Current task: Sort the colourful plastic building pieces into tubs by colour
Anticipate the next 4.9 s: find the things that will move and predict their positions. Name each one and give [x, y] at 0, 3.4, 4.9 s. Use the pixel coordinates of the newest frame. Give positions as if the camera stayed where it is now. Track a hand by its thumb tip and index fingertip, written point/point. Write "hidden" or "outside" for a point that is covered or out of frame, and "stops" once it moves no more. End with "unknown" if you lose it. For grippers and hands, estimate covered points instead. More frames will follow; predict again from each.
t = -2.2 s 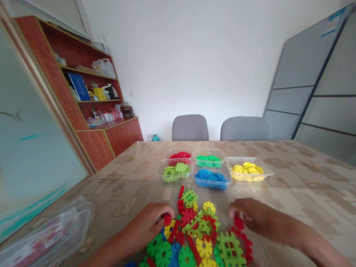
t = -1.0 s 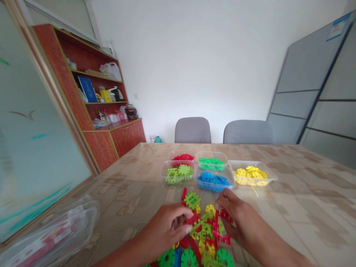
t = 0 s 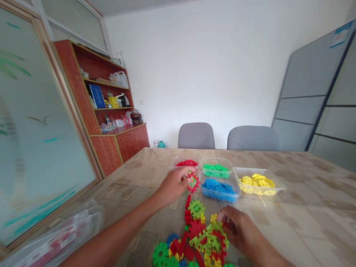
red toothed plate piece: [196, 228] [196, 228] [210, 247]
left hand: [190, 180]/[196, 172] [182, 230]/[188, 222] [175, 247]/[191, 243]
right hand: [229, 233]/[221, 227] [222, 243]/[211, 224] [236, 262]/[225, 252]

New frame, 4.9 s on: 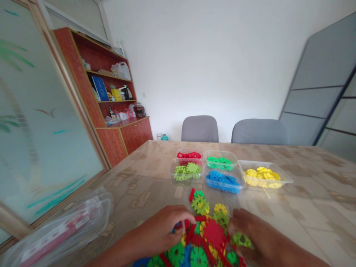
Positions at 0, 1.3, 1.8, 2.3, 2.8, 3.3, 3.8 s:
red lattice piece: hidden [213, 223] [207, 219] [187, 145] hidden hidden hidden
left hand: [181, 232]/[196, 229] [206, 223]/[210, 203] [213, 223]/[214, 210] [189, 145]/[188, 141] [186, 155]/[185, 152] [190, 155]/[189, 152] unknown
right hand: [239, 247]/[228, 239] [219, 217]/[224, 224] [218, 211]/[219, 211] [223, 206]/[220, 201] [226, 202]/[227, 209] [224, 208]/[227, 215] [228, 208]/[228, 213]

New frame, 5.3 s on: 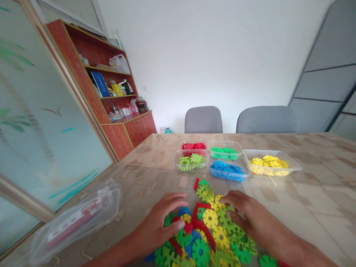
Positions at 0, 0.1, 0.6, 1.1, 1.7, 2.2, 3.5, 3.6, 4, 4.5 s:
short red stick piece: [196, 183] [196, 183] [196, 187] [184, 209] hidden hidden hidden hidden hidden hidden
red curved piece: [206, 231] [206, 231] [206, 231] [206, 231] [206, 231] [195, 225] [193, 158] [190, 146] hidden hidden
left hand: [187, 225]/[191, 209] [187, 232]/[191, 209] [193, 191]/[202, 182] [182, 208]/[192, 204] [191, 252]/[192, 238] [187, 223]/[192, 219] [199, 165]/[199, 164] [195, 153]/[195, 152] [193, 144]/[192, 142] [201, 150]/[201, 148]
right hand: [228, 212]/[219, 209] [226, 214]/[216, 208] [207, 207]/[204, 206] [238, 229]/[241, 242] [214, 218]/[213, 224] [201, 230]/[197, 231] [221, 179]/[218, 179] [223, 177]/[219, 178] [229, 174]/[225, 177] [231, 174]/[226, 177]

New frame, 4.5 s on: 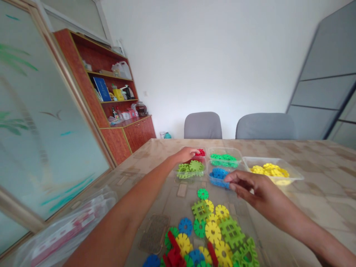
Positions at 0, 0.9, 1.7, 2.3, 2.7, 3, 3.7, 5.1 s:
red cube piece: hidden outside outside outside outside outside outside [226, 266]
red cube piece: [175, 257] [175, 257] [175, 257] [175, 257] [175, 260] [179, 264] [170, 252] [166, 252]
left hand: [200, 156]/[200, 154] outside/[186, 248] [176, 244]/[186, 237] [175, 238]/[184, 236] [180, 259]/[185, 254] [182, 250]/[190, 249] [179, 251]/[191, 235] outside/[181, 248]

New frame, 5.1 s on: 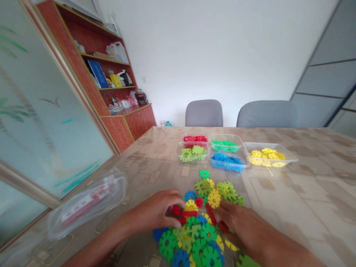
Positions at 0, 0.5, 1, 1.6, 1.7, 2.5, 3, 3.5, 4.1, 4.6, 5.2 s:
red stick piece: [211, 214] [211, 214] [211, 214] [211, 214] [211, 214] [211, 214] [211, 214] [211, 214] [207, 212] [230, 194] [218, 155]
red stick piece: [189, 214] [189, 214] [189, 214] [189, 214] [189, 214] [189, 214] [189, 214] [192, 204] [191, 212] [192, 211] [189, 190]
red stick piece: hidden [179, 221] [179, 221] [179, 221] [179, 221] [179, 221] [179, 221] [179, 221] [181, 217] [182, 212] hidden
red cube piece: [224, 225] [218, 200] hidden hidden hidden hidden hidden hidden hidden hidden hidden
small red connector piece: [199, 202] [199, 202] [199, 204] [212, 175] [213, 167] [207, 129] hidden hidden hidden hidden hidden
red cube piece: [176, 211] [178, 202] [178, 173] hidden hidden hidden hidden hidden hidden hidden hidden
left hand: [183, 228]/[185, 214] [186, 205]/[187, 209] [181, 175]/[184, 172] [183, 140]/[185, 141] [184, 134]/[184, 135] [188, 135]/[187, 135] [185, 189]/[191, 182] [187, 210]/[192, 205] [183, 222]/[188, 216] [185, 221]/[190, 214] [185, 200]/[188, 197]
right hand: [224, 235]/[214, 226] [219, 207]/[213, 207] [201, 206]/[198, 210] [210, 174]/[213, 181] [211, 164]/[214, 171] [203, 129]/[204, 128] [236, 165]/[231, 167] [240, 210]/[229, 207] [212, 214]/[210, 213] [236, 201]/[233, 203] [219, 160]/[219, 160]

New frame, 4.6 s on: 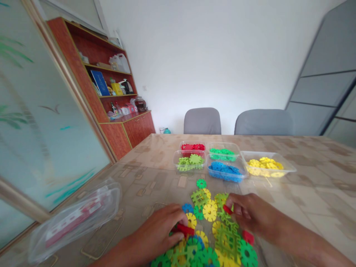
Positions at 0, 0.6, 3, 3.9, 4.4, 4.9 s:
red stick piece: [228, 209] [215, 166] hidden hidden hidden hidden
red stick piece: [186, 230] [183, 209] hidden hidden hidden hidden
left hand: [180, 239]/[186, 231] [181, 214]/[185, 212] unknown
right hand: [235, 216]/[231, 218] [216, 170]/[216, 170] [201, 139]/[202, 139] [231, 230]/[219, 220] [207, 221]/[204, 213] unknown

